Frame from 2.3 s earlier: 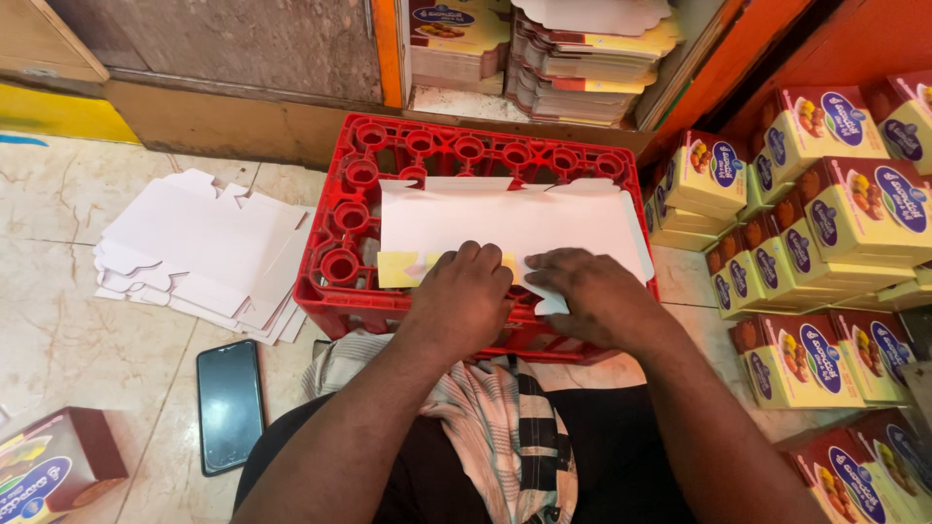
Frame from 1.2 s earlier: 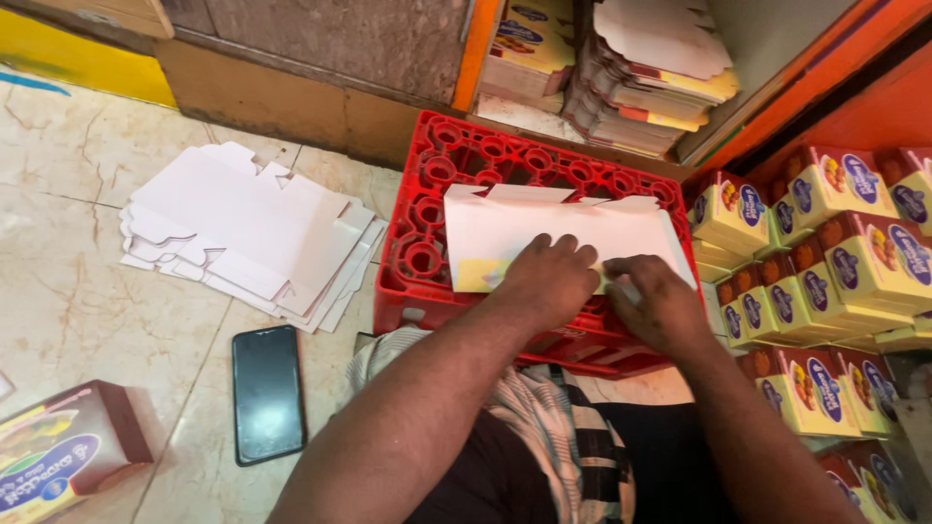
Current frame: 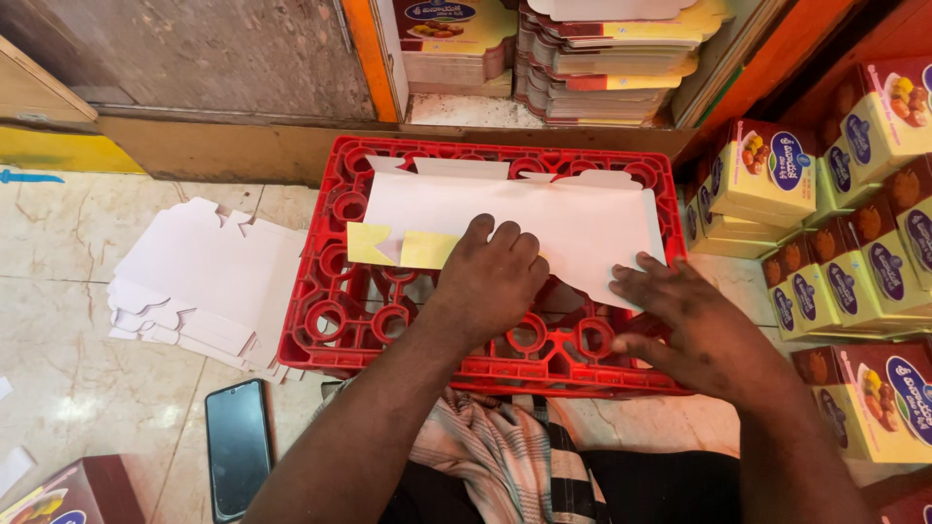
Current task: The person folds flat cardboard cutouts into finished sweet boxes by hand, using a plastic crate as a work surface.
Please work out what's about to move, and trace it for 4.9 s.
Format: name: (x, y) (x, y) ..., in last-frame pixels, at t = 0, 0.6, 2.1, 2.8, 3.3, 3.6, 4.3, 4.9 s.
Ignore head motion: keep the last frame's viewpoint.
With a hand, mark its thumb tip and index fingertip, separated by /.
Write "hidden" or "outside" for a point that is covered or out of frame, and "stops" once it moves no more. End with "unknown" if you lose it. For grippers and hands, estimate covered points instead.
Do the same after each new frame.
maroon and yellow cardboard sweet box: (521, 217) (516, 203) (545, 202) (635, 175) (716, 207) (677, 270) (773, 226) (768, 250)
left hand: (530, 277)/(524, 270) (537, 279)/(525, 271) (522, 208)/(475, 147) (582, 222)/(540, 138) (659, 324)/(647, 222) (746, 376)/(707, 259) (665, 260)/(659, 237) (674, 265)/(696, 220)
right hand: (619, 345)/(617, 284) (615, 264)/(624, 246) (671, 217)/(694, 215) (698, 262)/(719, 192) (684, 244)/(752, 170) (689, 261)/(700, 237) (824, 182)/(850, 183) (859, 247)/(801, 215)

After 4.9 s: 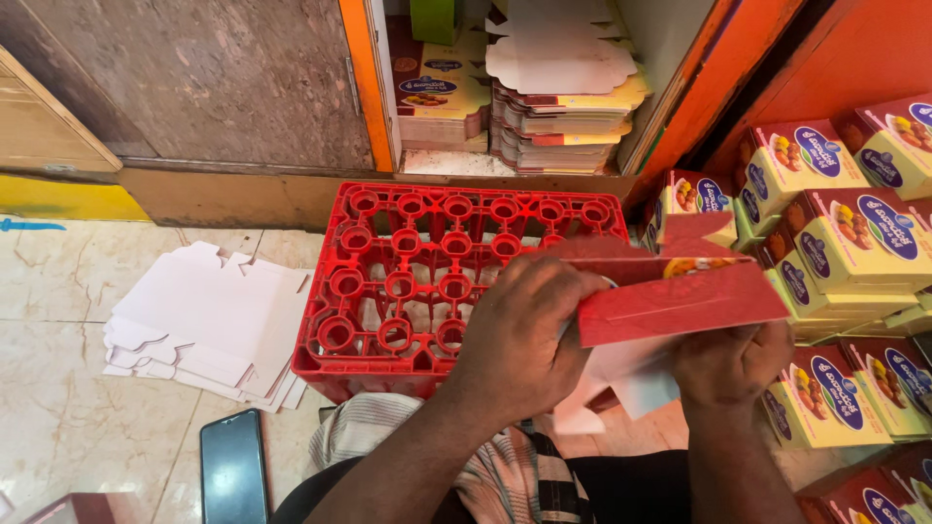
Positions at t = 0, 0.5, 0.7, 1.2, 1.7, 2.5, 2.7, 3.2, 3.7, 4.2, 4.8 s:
maroon and yellow cardboard sweet box: (670, 306) (689, 264) (653, 264) (557, 207) (562, 252) (538, 224) (533, 222) (528, 219) (545, 209) (530, 216) (535, 233)
left hand: (587, 316)/(599, 279) (632, 336)/(620, 304) (610, 322)/(625, 316) (586, 299)/(570, 293) (601, 313)/(588, 288) (477, 233)/(442, 185) (513, 244)/(489, 201) (572, 290)/(575, 246) (564, 305)/(578, 260) (570, 295)/(568, 265) (573, 312)/(562, 269)
right hand: (746, 304)/(711, 277) (774, 252)/(774, 233) (711, 256)/(701, 244) (602, 335)/(581, 343) (636, 286)/(641, 268) (650, 335)/(624, 275) (645, 272)/(635, 247) (650, 284)/(656, 280) (644, 289)/(645, 276) (646, 293)/(650, 281) (619, 287)/(614, 298)

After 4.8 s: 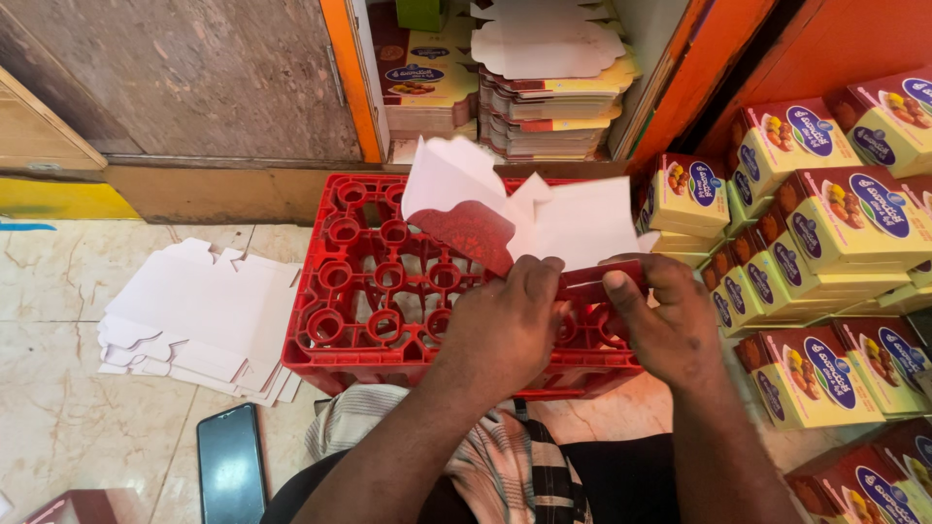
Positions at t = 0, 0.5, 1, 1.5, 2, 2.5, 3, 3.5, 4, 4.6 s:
maroon and yellow cardboard sweet box: (527, 221) (552, 288) (541, 327) (537, 342) (547, 364) (558, 377) (559, 174) (604, 171) (625, 201) (627, 195)
left hand: (565, 300)/(554, 257) (570, 320)/(547, 299) (524, 307)/(509, 291) (517, 264)/(500, 265) (547, 285)/(541, 275) (565, 303)/(559, 295) (610, 328)/(596, 267) (568, 317)/(589, 256) (556, 309)/(542, 246) (544, 291)/(548, 262)
right hand: (612, 275)/(608, 286) (610, 285)/(644, 241) (594, 304)/(604, 289) (611, 284)/(612, 271) (614, 294)/(607, 293) (623, 310)/(611, 298) (675, 264)/(662, 225) (608, 276)/(630, 225) (672, 246)/(645, 235) (596, 271)/(623, 240)

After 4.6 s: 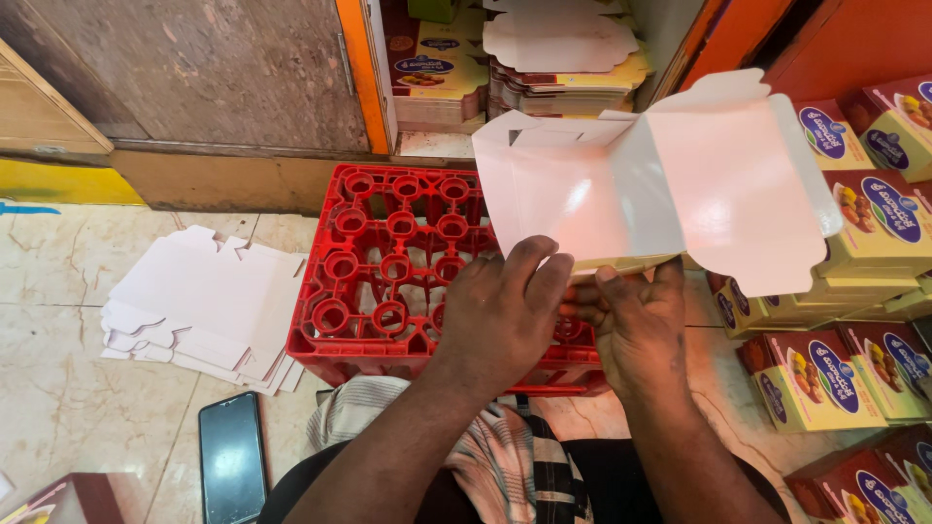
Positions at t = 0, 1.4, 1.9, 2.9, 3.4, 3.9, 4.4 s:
maroon and yellow cardboard sweet box: (641, 189) (634, 221) (524, 156) (506, 172) (537, 164) stops
left hand: (554, 285)/(559, 255) (558, 301)/(508, 198) (520, 237)/(447, 179) (499, 242)/(464, 215) (535, 257)/(474, 202) (539, 267)/(487, 207) (539, 270)/(489, 213)
right hand: (606, 266)/(634, 236) (689, 245)/(725, 201) (585, 301)/(615, 253) (577, 305)/(585, 302) (588, 281)/(606, 289) (578, 286)/(594, 285) (588, 282)/(609, 287)

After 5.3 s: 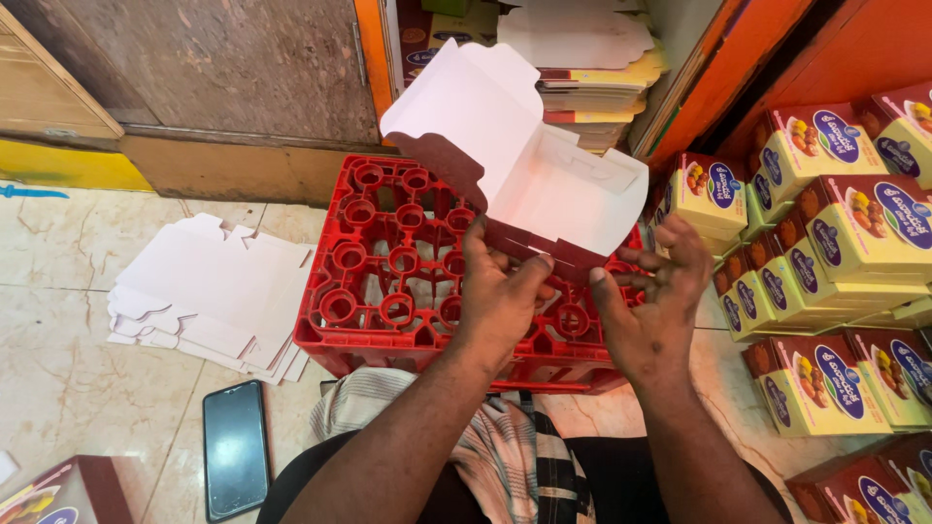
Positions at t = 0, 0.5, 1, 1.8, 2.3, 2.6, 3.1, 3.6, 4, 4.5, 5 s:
maroon and yellow cardboard sweet box: (532, 167) (564, 213) (594, 217) (560, 227) (601, 221) (598, 223) (591, 226) (595, 216) (605, 205) (619, 230) (639, 239)
left hand: (543, 260)/(485, 220) (536, 239)/(506, 219) (559, 256)/(529, 196) (522, 230)/(502, 218) (584, 296)/(540, 226) (595, 306)/(546, 218) (557, 261)/(538, 232) (559, 264)/(538, 235) (582, 285)/(558, 227) (572, 268)/(571, 232) (588, 281)/(588, 247)
right hand: (604, 276)/(661, 237) (617, 261)/(674, 213) (620, 267)/(675, 223) (574, 297)/(606, 238) (597, 283)/(639, 221) (601, 279)/(646, 212) (610, 272)/(651, 210) (608, 275)/(647, 216) (608, 290)/(640, 244) (640, 267)/(646, 221) (636, 289)/(667, 211)

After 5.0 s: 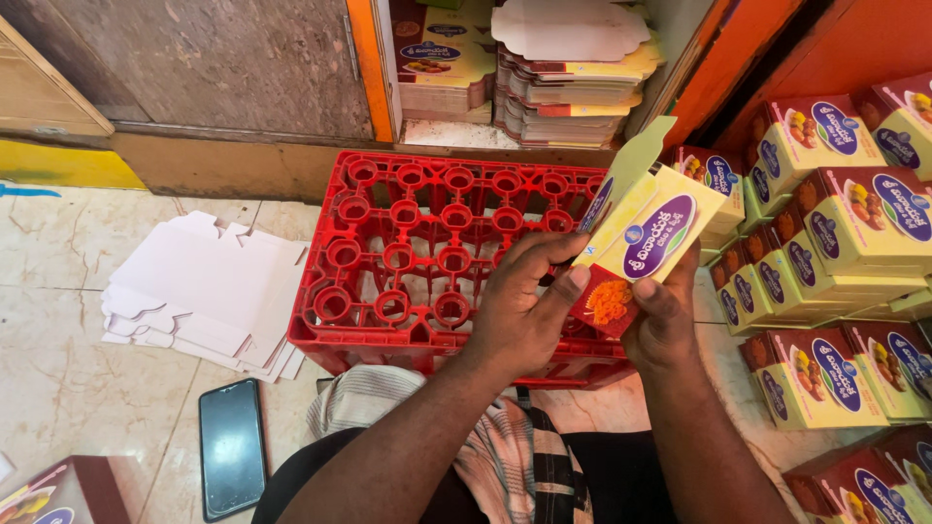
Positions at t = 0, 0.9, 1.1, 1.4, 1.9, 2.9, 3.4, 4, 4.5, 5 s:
maroon and yellow cardboard sweet box: (641, 233) (635, 239) (572, 257) (579, 306) (596, 317) (625, 275) (609, 280) (598, 273) (617, 294) (760, 294)
left hand: (588, 275)/(589, 242) (603, 329)/(589, 276) (522, 231)/(547, 236) (585, 274)/(548, 218) (586, 308)/(566, 212) (629, 349)/(629, 273) (599, 307)/(595, 273) (598, 332)/(598, 277) (603, 347)/(596, 288) (590, 333)/(578, 297)
right hand: (637, 284)/(669, 205) (669, 302)/(633, 239) (607, 353)/(627, 247) (603, 328)/(613, 249) (632, 337)/(639, 243) (693, 264)/(640, 229) (650, 282)/(638, 244) (653, 274)/(649, 269) (637, 339)/(658, 269) (751, 335)/(808, 316)

